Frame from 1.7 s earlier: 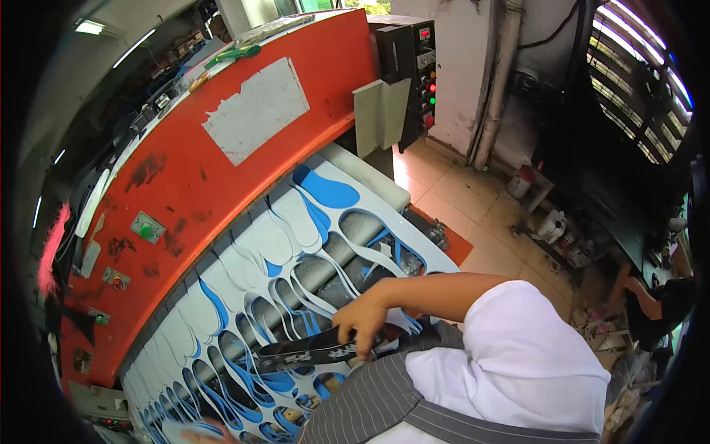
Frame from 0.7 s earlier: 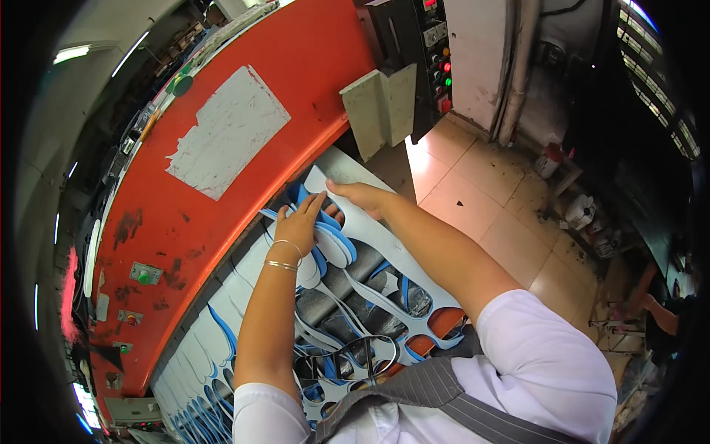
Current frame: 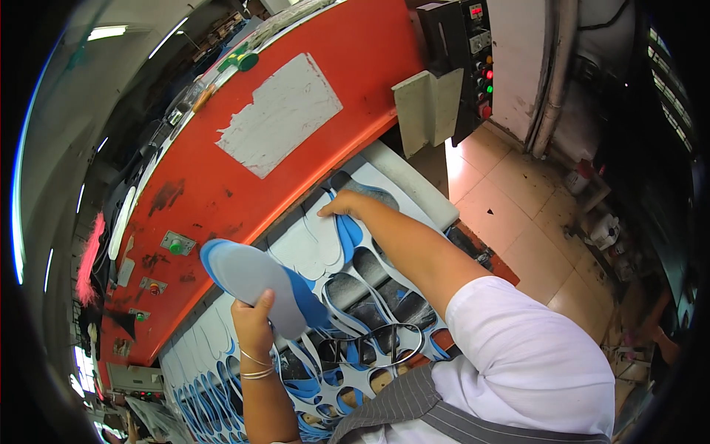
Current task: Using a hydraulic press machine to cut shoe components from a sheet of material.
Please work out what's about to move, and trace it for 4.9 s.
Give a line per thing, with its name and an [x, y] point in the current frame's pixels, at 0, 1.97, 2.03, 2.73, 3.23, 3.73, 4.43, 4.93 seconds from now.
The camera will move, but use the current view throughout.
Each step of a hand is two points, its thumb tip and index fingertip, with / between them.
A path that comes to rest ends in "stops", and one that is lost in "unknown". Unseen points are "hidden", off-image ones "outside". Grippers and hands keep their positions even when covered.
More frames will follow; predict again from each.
thick stack of blue and white insoles: [261, 286] hidden hidden hidden [259, 312] [230, 312] [264, 271] [248, 275]
left hand: [277, 292]/[273, 282] [288, 250]/[301, 239] [279, 253]/[293, 238] [260, 283]/[264, 276] [256, 322]/[247, 303] [220, 300]/[225, 289] [256, 259]/[253, 248] [234, 270]/[242, 257]
right hand: [315, 217]/[327, 214] [307, 231]/[309, 226] [295, 232]/[295, 228] [320, 240]/[325, 219] [305, 224]/[311, 218] [285, 248]/[301, 232] [285, 248]/[294, 224] [283, 279]/[287, 273]

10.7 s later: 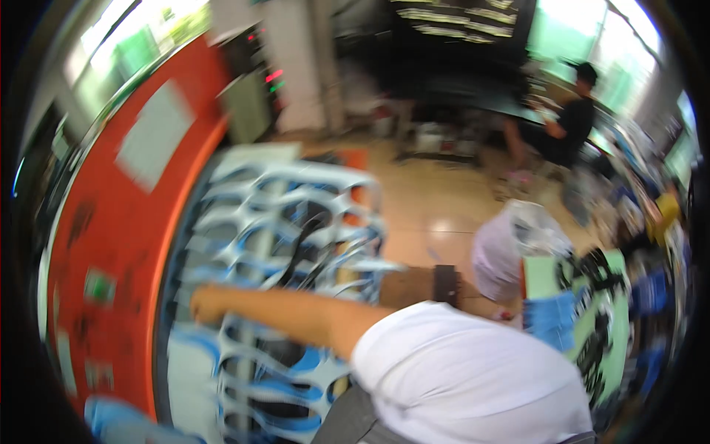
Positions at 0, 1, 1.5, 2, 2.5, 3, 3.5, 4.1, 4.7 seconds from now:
white and blue foam sheet: [266, 322] [256, 353] [248, 356] [245, 365] [246, 380] stops
thick stack of blue and white insoles: [133, 427] [193, 403] [189, 397] [187, 396] [211, 437] outside [172, 389] outside outside
left hand: [134, 440]/[118, 429] [209, 411]/[194, 384] [201, 411]/[191, 378] [199, 406]/[191, 374] outside/[203, 425] outside [163, 391]/[167, 382] outside outside
right hand: [200, 323]/[197, 317] [184, 343]/[196, 345] [196, 359]/[177, 347] [189, 354]/[179, 340] [181, 337]/[173, 324] [180, 382]/[181, 374] [178, 372]/[169, 372] [166, 371]/[163, 351] [184, 411]/[167, 393]

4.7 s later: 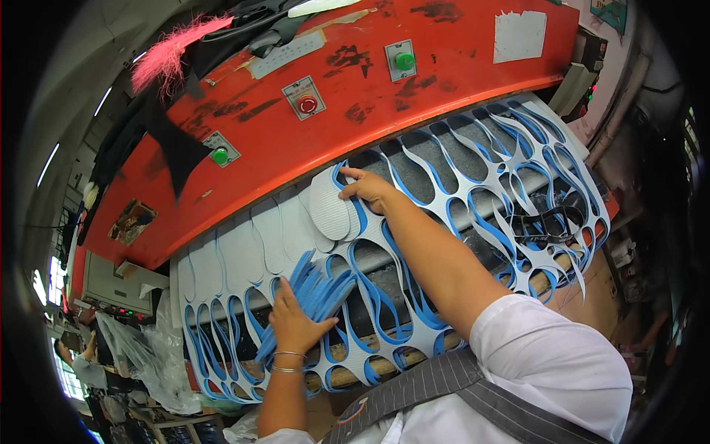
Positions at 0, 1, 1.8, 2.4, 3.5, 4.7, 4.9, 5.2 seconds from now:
thick stack of blue and white insoles: [308, 300] [330, 331] hidden hidden hidden hidden hidden hidden
left hand: [331, 321]/[279, 279] [342, 356]/[337, 317] [341, 325]/[351, 268] [333, 334]/[340, 270] unknown
right hand: [341, 197]/[337, 173] [321, 250]/[318, 246] [356, 275]/[357, 251] [346, 284]/[373, 257] outside outside stops

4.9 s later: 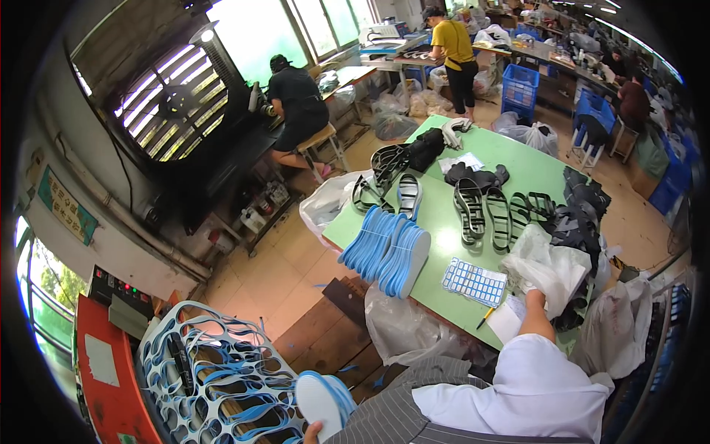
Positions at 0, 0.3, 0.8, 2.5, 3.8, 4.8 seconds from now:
thick stack of blue and white insoles: hidden hidden hidden [341, 408] [311, 428] [414, 220]
right hand: [535, 290]/[535, 290] [530, 295]/[531, 289] [536, 283]/[535, 283] [321, 385]/[317, 384] [287, 405]/[281, 382] [411, 235]/[441, 216]

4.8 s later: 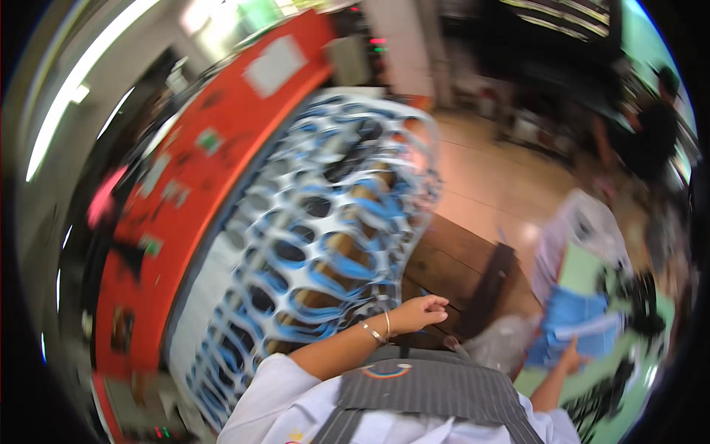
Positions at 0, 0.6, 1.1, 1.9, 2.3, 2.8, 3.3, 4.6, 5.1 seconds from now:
small stack of blue and white insoles: hidden [226, 253] [226, 253] [227, 253] [220, 241] [153, 271] [197, 310] [187, 307] [137, 309]
left hand: [444, 316]/[446, 304] [234, 299]/[232, 292] [255, 303]/[238, 290] [217, 260]/[216, 265] [188, 265]/[188, 265] [154, 276]/[154, 273] [204, 314]/[209, 313] [180, 300]/[184, 294] [137, 315]/[137, 306]
right hand: [575, 335]/[590, 360] [435, 208]/[438, 197] [228, 244]/[243, 228] [227, 256]/[223, 252] [226, 253]/[224, 251] [222, 249]/[227, 255] [215, 272]/[231, 278] [208, 287]/[210, 283] [207, 277]/[211, 282]

